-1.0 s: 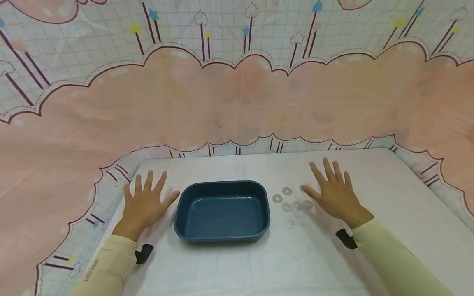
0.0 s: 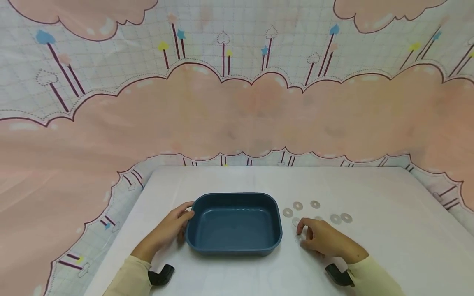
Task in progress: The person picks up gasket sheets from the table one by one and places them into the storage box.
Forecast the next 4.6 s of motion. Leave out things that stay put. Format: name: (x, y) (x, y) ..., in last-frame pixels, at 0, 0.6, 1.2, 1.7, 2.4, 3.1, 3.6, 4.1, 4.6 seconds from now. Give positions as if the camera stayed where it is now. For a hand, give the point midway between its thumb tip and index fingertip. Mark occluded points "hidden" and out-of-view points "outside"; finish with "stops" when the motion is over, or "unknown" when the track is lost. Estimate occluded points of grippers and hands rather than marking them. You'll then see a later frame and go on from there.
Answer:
round silver metal gasket: (302, 241) (298, 240) (298, 238) (296, 236) (286, 220) (262, 218) (244, 225) (229, 229) (217, 226)
right hand: (293, 239) (293, 242) (294, 238) (293, 234) (283, 220) (257, 220) (239, 225) (224, 229) (211, 228)

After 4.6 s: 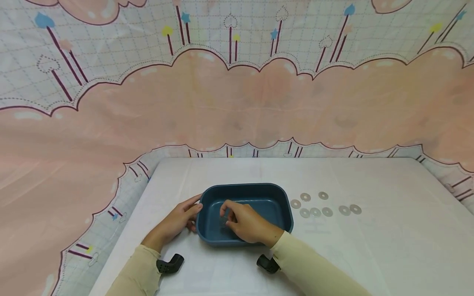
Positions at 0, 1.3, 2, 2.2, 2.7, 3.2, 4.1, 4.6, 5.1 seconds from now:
round silver metal gasket: (224, 218) (220, 228) stops
right hand: (218, 220) (216, 224) (213, 221) (214, 220) (232, 220) (259, 213) (287, 204) (294, 205) (298, 210)

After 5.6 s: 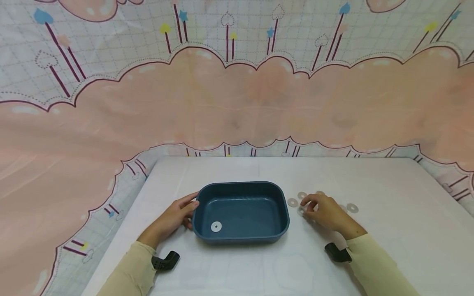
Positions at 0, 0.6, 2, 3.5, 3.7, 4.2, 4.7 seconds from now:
round silver metal gasket: (302, 211) (302, 213) (301, 212) (294, 205) (284, 206) (263, 208) (248, 214)
right hand: (298, 210) (296, 213) (296, 213) (289, 205) (280, 207) (259, 210) (242, 216)

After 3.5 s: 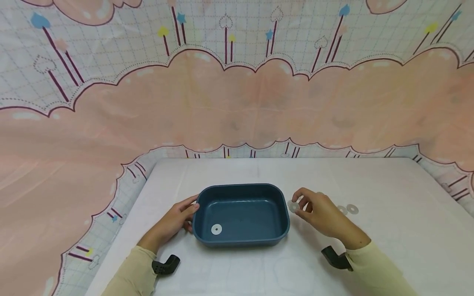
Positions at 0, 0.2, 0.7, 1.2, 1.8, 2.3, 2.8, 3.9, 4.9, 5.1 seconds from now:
round silver metal gasket: (294, 207) (284, 209) (263, 211) (248, 217) (232, 221) (230, 221) (228, 225) (228, 229) stops
right hand: (289, 207) (279, 209) (259, 213) (242, 219) (227, 221) (224, 222) (224, 224) (227, 216) (266, 202) (273, 199)

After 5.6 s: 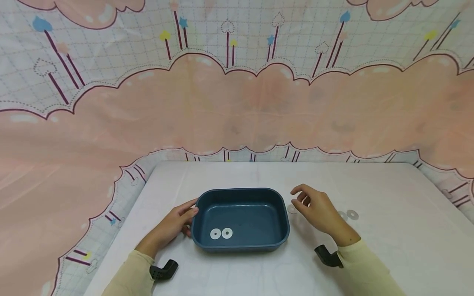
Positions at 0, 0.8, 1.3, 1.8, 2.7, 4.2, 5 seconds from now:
right hand: (286, 198) (288, 205) (287, 206) (287, 208) (287, 214) (287, 214) (285, 204)

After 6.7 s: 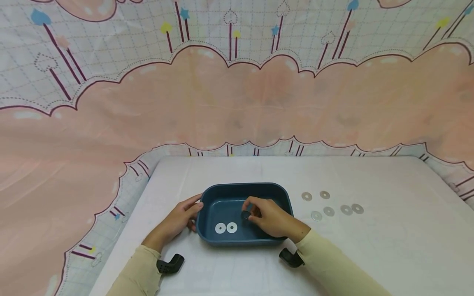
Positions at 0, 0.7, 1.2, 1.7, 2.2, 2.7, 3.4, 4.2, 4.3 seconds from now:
round silver metal gasket: (246, 215) (244, 222) (244, 222) (242, 226) stops
right hand: (240, 215) (239, 221) (238, 223) (237, 223) (240, 214) (267, 199) (294, 190) (305, 202) (306, 205)

